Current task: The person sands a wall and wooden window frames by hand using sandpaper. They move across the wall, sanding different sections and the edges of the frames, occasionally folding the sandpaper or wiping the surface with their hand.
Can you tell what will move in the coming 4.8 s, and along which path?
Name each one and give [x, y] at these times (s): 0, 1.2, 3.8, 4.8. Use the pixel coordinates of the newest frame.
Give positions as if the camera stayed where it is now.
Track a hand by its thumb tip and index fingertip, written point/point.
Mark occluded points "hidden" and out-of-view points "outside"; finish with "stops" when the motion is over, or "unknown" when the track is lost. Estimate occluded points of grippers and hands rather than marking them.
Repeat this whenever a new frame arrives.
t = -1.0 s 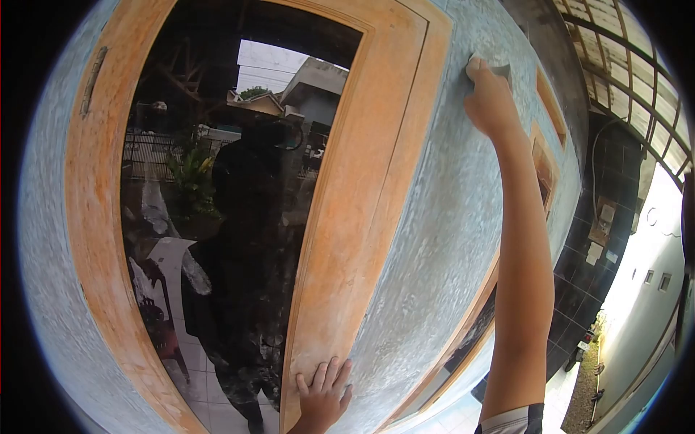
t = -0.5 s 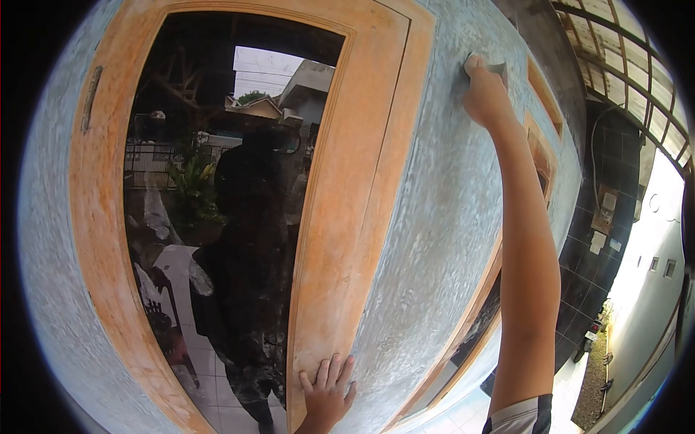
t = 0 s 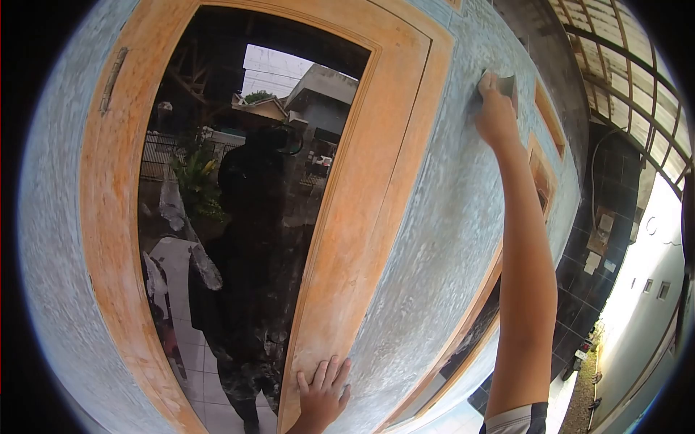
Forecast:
folded gray sandpaper: [501, 89] [492, 87] hidden [523, 186]
left hand: [348, 388]/[345, 365] [347, 390]/[345, 365] outside/[354, 429] [520, 195]/[527, 174]
right hand: [487, 104]/[485, 76] [485, 107]/[481, 75] [443, 406]/[437, 402] [496, 331]/[501, 328]

